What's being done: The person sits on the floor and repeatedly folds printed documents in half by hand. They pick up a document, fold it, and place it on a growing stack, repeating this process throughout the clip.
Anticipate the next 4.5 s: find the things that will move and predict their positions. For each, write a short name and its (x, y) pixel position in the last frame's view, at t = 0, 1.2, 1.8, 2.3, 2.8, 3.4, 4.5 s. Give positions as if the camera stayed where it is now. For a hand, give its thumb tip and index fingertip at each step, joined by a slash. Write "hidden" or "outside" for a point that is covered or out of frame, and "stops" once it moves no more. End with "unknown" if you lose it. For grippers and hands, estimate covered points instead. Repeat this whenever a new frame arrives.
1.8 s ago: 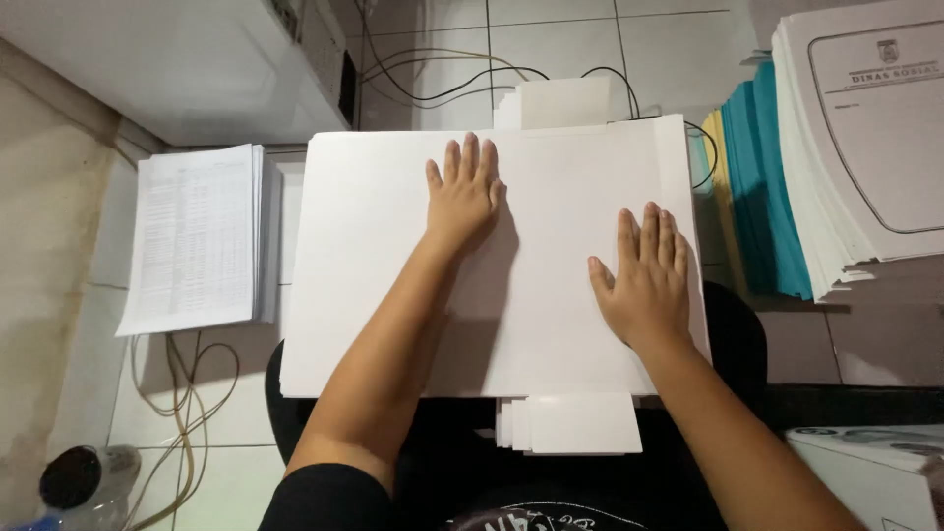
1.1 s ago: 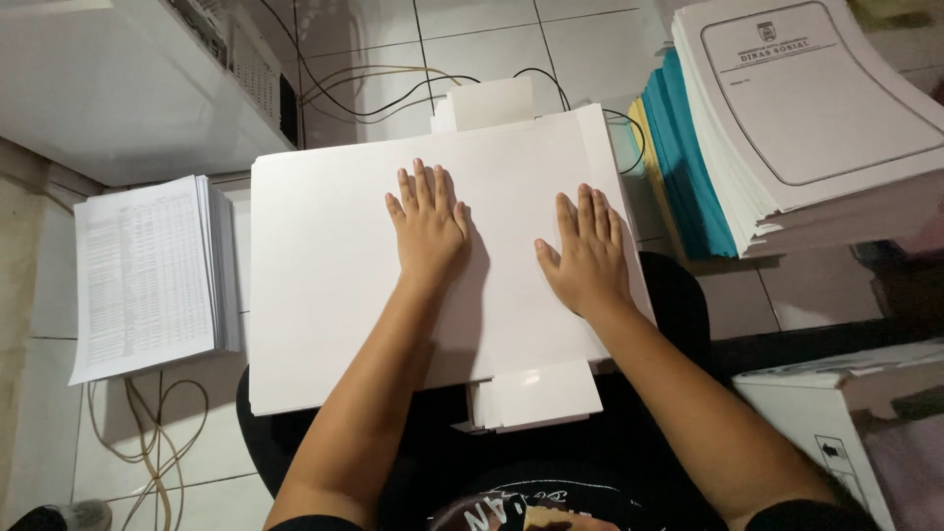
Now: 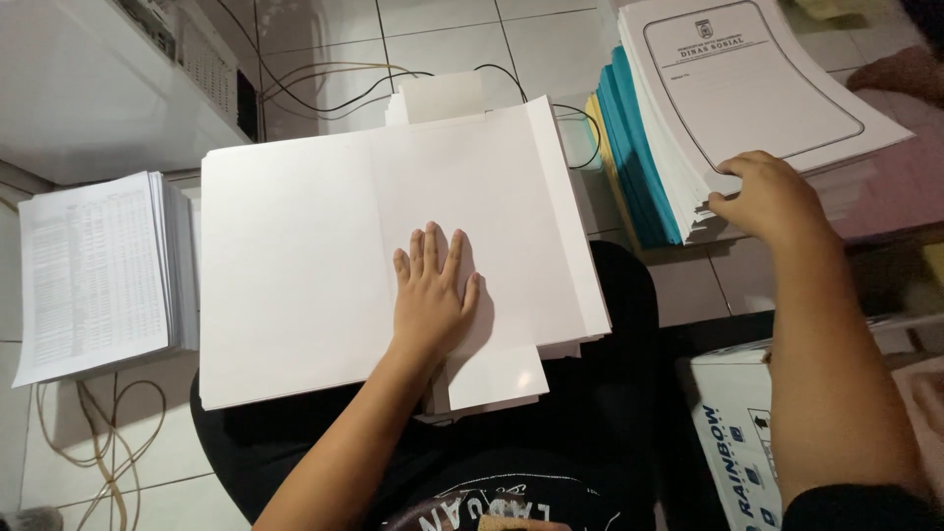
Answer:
white Dinas Sosial folder: (752, 86) (521, 198) (507, 218) (503, 224) (503, 228) (507, 217) (422, 249)
left hand: (476, 277)/(455, 232) (423, 244)/(456, 218) (409, 266)/(377, 214) (421, 279)/(393, 218) (424, 290)/(402, 226) (412, 265)/(407, 228) (404, 201)/(393, 171)
right hand: (719, 207)/(724, 173) (448, 340)/(446, 334) (570, 266)/(582, 228) (567, 273)/(577, 230) (567, 272)/(578, 223) (517, 254)/(506, 232) (406, 323)/(414, 292)

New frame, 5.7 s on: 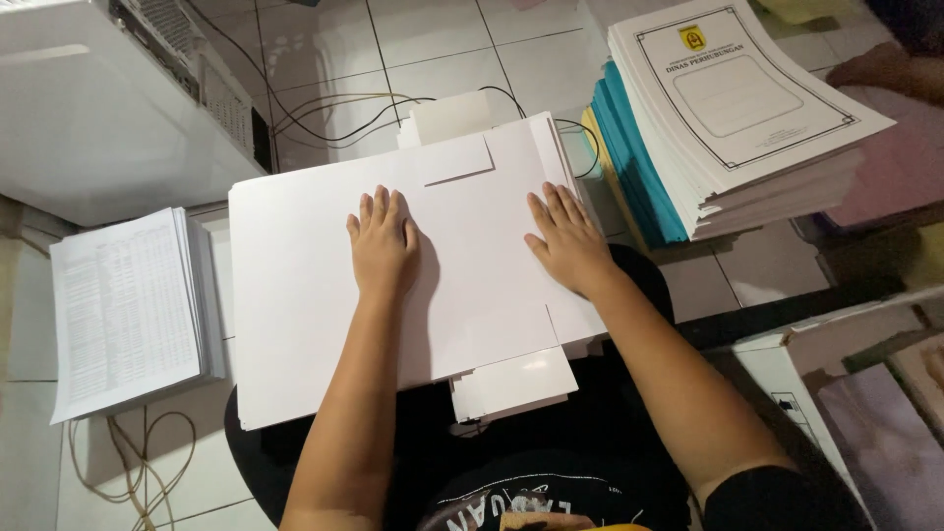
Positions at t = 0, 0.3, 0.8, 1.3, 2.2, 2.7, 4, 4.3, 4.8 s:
right hand: (527, 237)/(532, 198) (529, 236)/(531, 197) (523, 218)/(528, 179) (504, 170)/(511, 135) (518, 321)/(530, 307) (542, 337)/(527, 364) (454, 195)/(468, 150) (432, 183)/(452, 143) (422, 196)/(429, 158)

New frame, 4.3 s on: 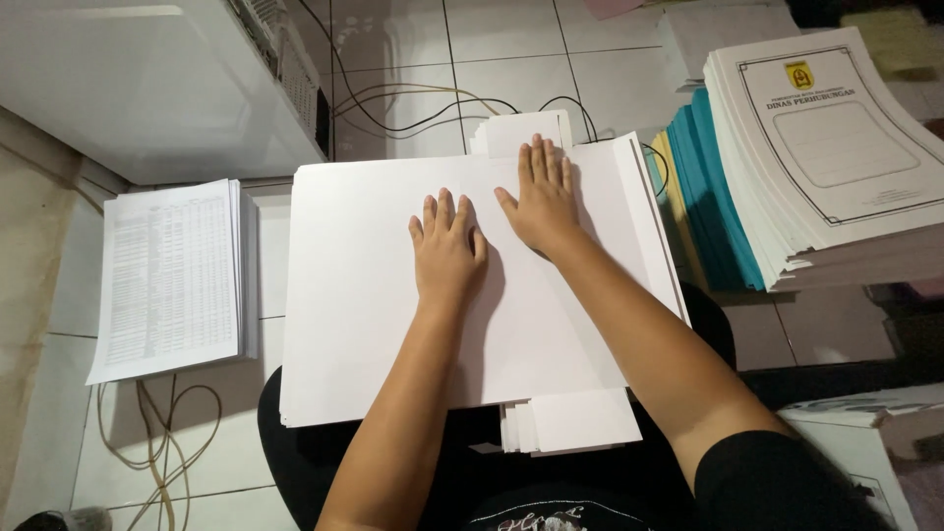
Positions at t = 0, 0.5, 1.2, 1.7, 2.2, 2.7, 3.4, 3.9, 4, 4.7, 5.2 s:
right hand: (497, 189)/(522, 150) (488, 202)/(498, 163) (573, 399)/(626, 320) (532, 258)/(585, 185) (484, 196)/(501, 160) (589, 259)/(625, 222) (582, 323)/(611, 237) (496, 191)/(546, 163) (479, 197)/(520, 162) (555, 196)/(585, 166) (569, 379)/(611, 308)

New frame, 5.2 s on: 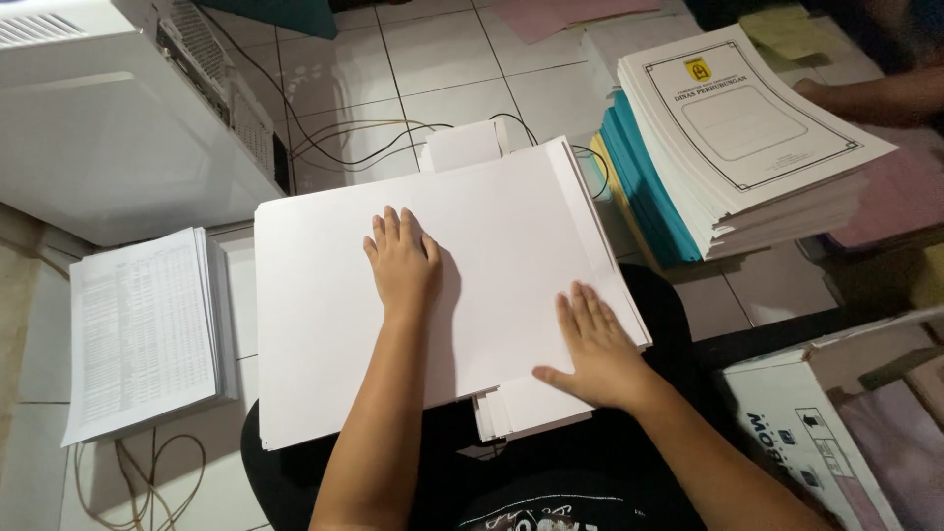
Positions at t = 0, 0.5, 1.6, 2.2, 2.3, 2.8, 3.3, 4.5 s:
white Dinas Sosial folder: (440, 285) (445, 284) (454, 270) (462, 283) (463, 283) (458, 281) (341, 320) (341, 320)
left hand: (425, 241)/(407, 213) (425, 241)/(405, 214) (429, 224)/(408, 196) (460, 281)/(438, 248) (461, 281)/(438, 248) (459, 271)/(425, 243) (459, 259)/(429, 230) (457, 259)/(429, 230)
right hand: (532, 369)/(563, 298) (499, 431)/(450, 320) (535, 299)/(552, 248) (522, 309)/(533, 257) (509, 324)/(511, 271) (491, 367)/(479, 313) (552, 285)/(543, 270) (723, 218)/(760, 185)

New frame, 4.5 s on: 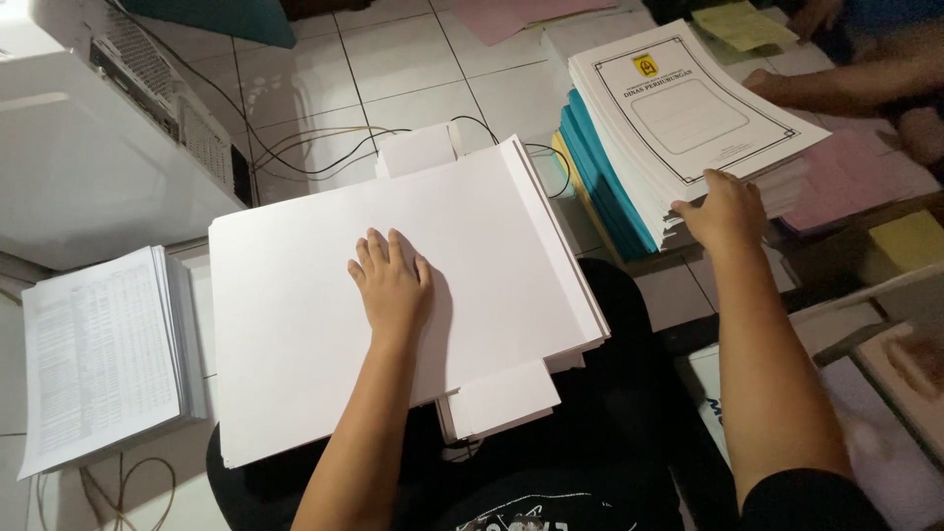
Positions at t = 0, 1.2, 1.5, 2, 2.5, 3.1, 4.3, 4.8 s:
white Dinas Perhubungan folder with yellow logo: (687, 105) (460, 247) (453, 242) (478, 269) stops
left hand: (419, 262)/(390, 234) (405, 268)/(379, 224) (390, 259)/(384, 229) (394, 268)/(389, 239) (387, 285)/(385, 252) (401, 286)/(391, 253) stops
right hand: (678, 209)/(711, 176) (436, 396)/(448, 381) (530, 283)/(548, 246) (551, 281)/(554, 236) (551, 278)/(552, 236) (550, 275)/(550, 233) stops

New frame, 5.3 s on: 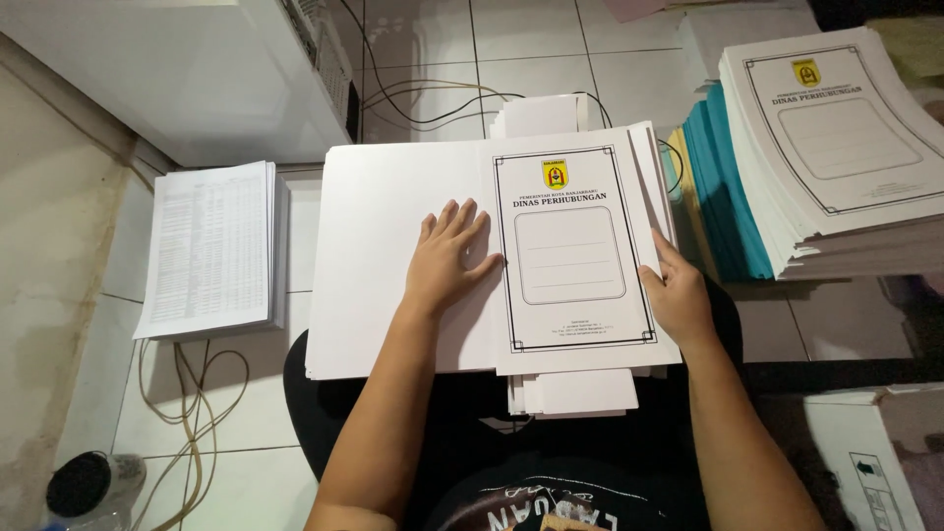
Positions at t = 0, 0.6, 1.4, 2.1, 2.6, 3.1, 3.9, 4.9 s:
white Dinas Perhubungan folder with yellow logo: (571, 248) (570, 245) (563, 224) (486, 263) (484, 258) (487, 253) (487, 254) (495, 246)
left hand: (502, 259)/(487, 215) (500, 259)/(492, 219) (485, 251)/(491, 217) (259, 267)/(288, 236) (487, 223)/(487, 190) (488, 221)/(489, 185) (489, 218)/(490, 183) (502, 179)/(485, 149)
right hand: (649, 271)/(658, 227) (647, 266)/(657, 221) (622, 243)/(592, 223) (489, 328)/(485, 273) (478, 324)/(482, 283) (583, 265)/(604, 228) (570, 228)/(599, 203) (570, 253)/(592, 215)

